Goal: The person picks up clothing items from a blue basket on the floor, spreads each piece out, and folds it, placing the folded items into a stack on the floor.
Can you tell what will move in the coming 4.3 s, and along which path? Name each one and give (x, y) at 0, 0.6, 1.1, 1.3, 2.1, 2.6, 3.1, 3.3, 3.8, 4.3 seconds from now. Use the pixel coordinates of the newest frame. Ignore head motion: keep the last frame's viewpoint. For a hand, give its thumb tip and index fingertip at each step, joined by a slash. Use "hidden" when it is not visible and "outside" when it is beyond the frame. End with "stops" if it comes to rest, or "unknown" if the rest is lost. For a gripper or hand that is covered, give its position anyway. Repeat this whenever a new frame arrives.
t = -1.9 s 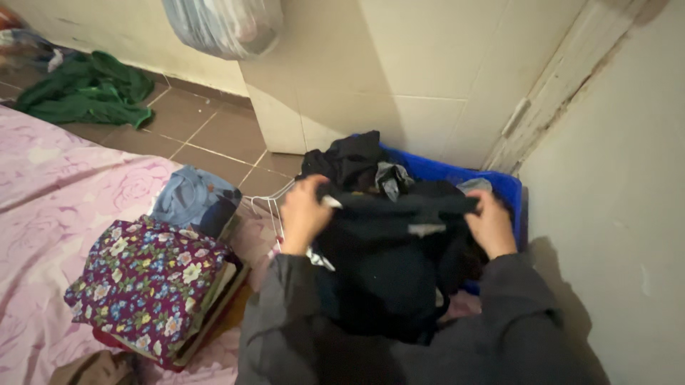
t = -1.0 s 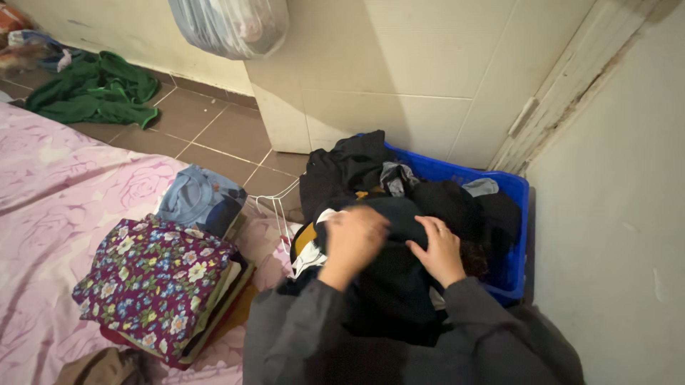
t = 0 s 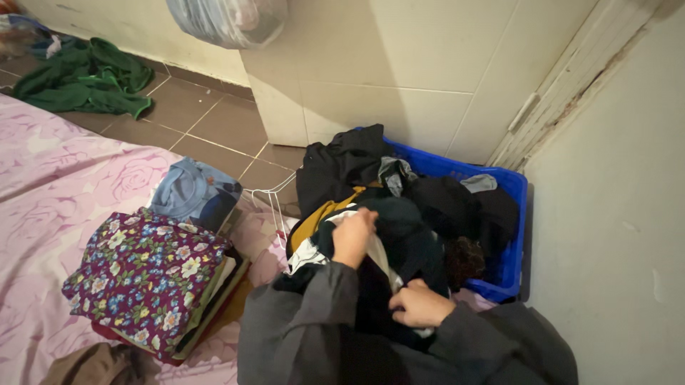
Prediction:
dark green shirt with white panels: (387, 262) (389, 264) (394, 264) (391, 263) (406, 268) (380, 261) (389, 270) (386, 270) (378, 273) (385, 266)
left hand: (378, 218)/(370, 223) (365, 246)/(370, 232) (405, 255)/(390, 245) (381, 223)/(387, 227) (348, 233)/(336, 217) (415, 304)/(412, 289) (387, 292)/(390, 292) (370, 297)/(374, 297) (374, 256)/(374, 235) (385, 213)/(377, 199)
right hand: (399, 317)/(394, 311) (441, 231)/(434, 226) (426, 217)/(415, 217) (443, 226)/(445, 208) (530, 219)/(530, 204) (410, 266)/(415, 245) (414, 234)/(413, 231) (434, 214)/(439, 215) (392, 285)/(383, 258) (395, 249)/(413, 233)

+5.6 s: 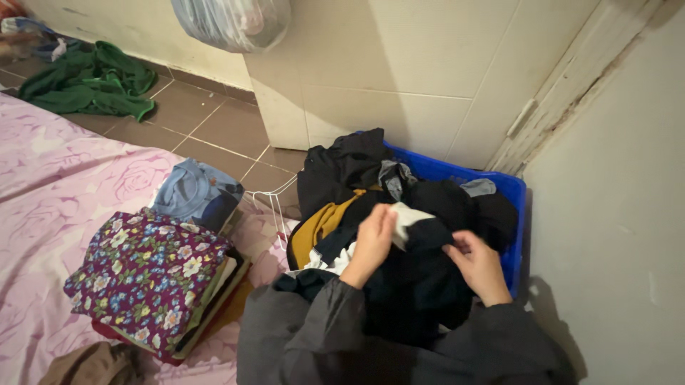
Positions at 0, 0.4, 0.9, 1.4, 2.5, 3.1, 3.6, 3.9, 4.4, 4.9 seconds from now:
dark green shirt with white panels: (402, 269) (407, 283) (403, 280) (408, 278) (404, 276) (397, 280) (387, 267) (380, 263) (378, 276) (373, 264)
left hand: (395, 213)/(395, 216) (438, 222)/(438, 214) (412, 229)/(409, 225) (420, 267)/(406, 234) (401, 226)/(391, 226) (381, 228)/(379, 230) (373, 227)/(356, 200) (361, 247)/(372, 242) (381, 246)/(387, 243) (310, 214)/(308, 206)
right hand: (446, 247)/(450, 241) (435, 235)/(437, 229) (421, 256)/(433, 239) (464, 227)/(455, 231) (457, 239)/(452, 222) (441, 262)/(442, 237) (465, 242)/(472, 220) (388, 308)/(387, 283) (424, 267)/(430, 254) (431, 249)/(435, 241)

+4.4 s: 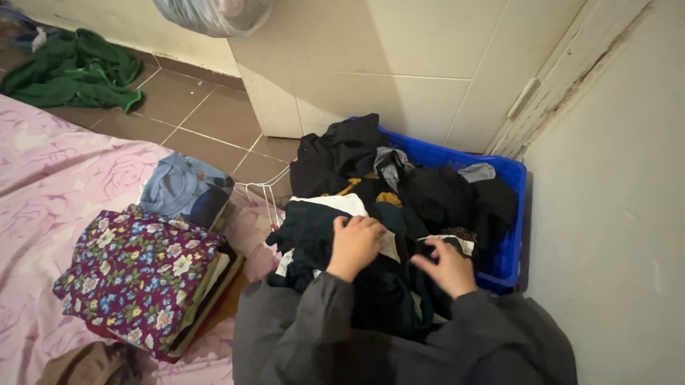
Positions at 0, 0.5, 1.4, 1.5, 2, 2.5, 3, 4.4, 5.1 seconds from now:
dark green shirt with white panels: (372, 267) (367, 256) (381, 230) (373, 226) (373, 228) (359, 227) (367, 224) (363, 221) (360, 222)
left hand: (374, 238)/(380, 234) (300, 207)/(298, 199) (377, 225)/(378, 214) (406, 276)/(401, 269) (385, 295)/(394, 283) (348, 273)/(358, 272) (381, 254)/(383, 253) (400, 255)/(396, 245) (396, 271)/(403, 266)
right hand: (419, 257)/(426, 244) (427, 239)/(431, 230) (448, 229)/(448, 217) (446, 249)/(448, 239) (437, 236)/(434, 239) (432, 212)/(432, 221) (456, 217)/(453, 208) (430, 241)/(427, 231) (450, 228)/(445, 214)

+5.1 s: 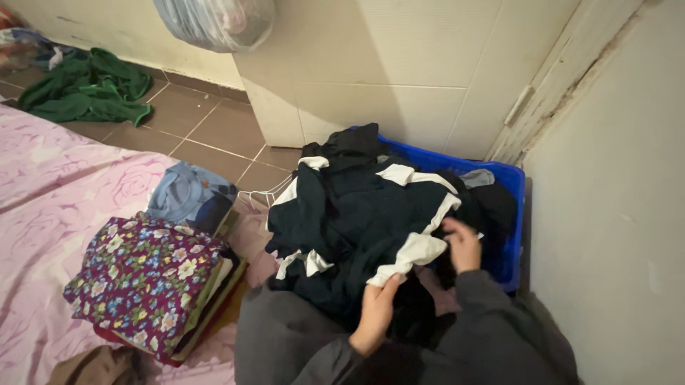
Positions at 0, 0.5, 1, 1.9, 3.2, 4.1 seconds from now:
dark green shirt with white panels: (362, 227) (360, 216) (362, 222) (366, 223) (384, 239) (376, 235)
left hand: (397, 275)/(404, 270) (289, 267)/(290, 258) (288, 264)/(284, 251) (353, 264)/(344, 253) (361, 275)/(361, 269) (319, 258)/(324, 251)
right hand: (451, 233)/(446, 219) (479, 187)/(471, 174) (460, 215)/(452, 200) (356, 272)/(353, 256) (529, 187)/(524, 185) (443, 238)/(444, 233)

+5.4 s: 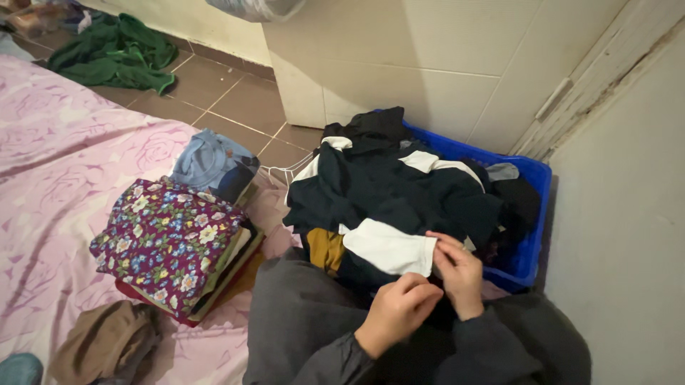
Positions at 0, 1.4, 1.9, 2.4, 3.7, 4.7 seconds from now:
dark green shirt with white panels: (391, 212) (414, 218) (406, 248) (398, 222) (394, 212) (393, 194)
left hand: (434, 297)/(435, 291) (288, 193)/(297, 191) (217, 263)/(230, 264) (360, 247)/(361, 253) (383, 282)/(374, 263) (341, 214)/(331, 219)
right hand: (435, 249)/(431, 241) (576, 225)/(565, 237) (655, 271)/(636, 276) (486, 243)/(478, 246) (422, 302)/(421, 296) (458, 230)/(465, 234)

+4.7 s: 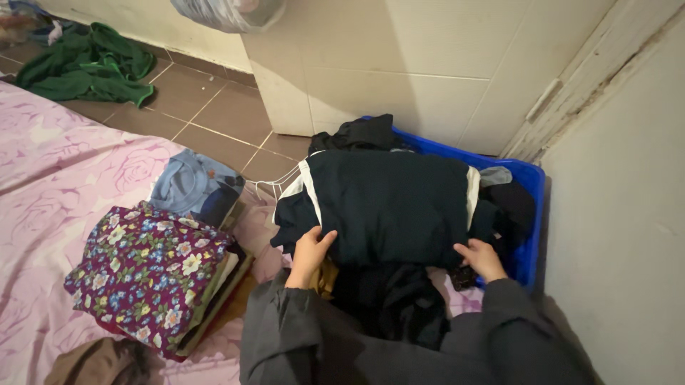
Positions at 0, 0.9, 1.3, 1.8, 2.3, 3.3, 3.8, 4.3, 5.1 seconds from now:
dark green shirt with white panels: (387, 209) (393, 203) (388, 228) (382, 234) (388, 222) (386, 229) (407, 188) (392, 213) (386, 247)
left hand: (335, 233)/(324, 238) (274, 214)/(277, 220) (274, 229)/(275, 228) (271, 242)/(269, 245) (217, 228)/(227, 228) (265, 225)/(272, 219) (260, 131)/(266, 131) (243, 164)/(261, 167) (247, 221)/(253, 224)
right hand: (456, 242)/(463, 245) (520, 225)/(513, 220) (514, 233)/(502, 229) (505, 249)/(498, 246) (566, 235)/(549, 229) (537, 219)/(524, 213) (597, 136)/(583, 121) (551, 182)/(552, 181) (524, 228)/(527, 233)

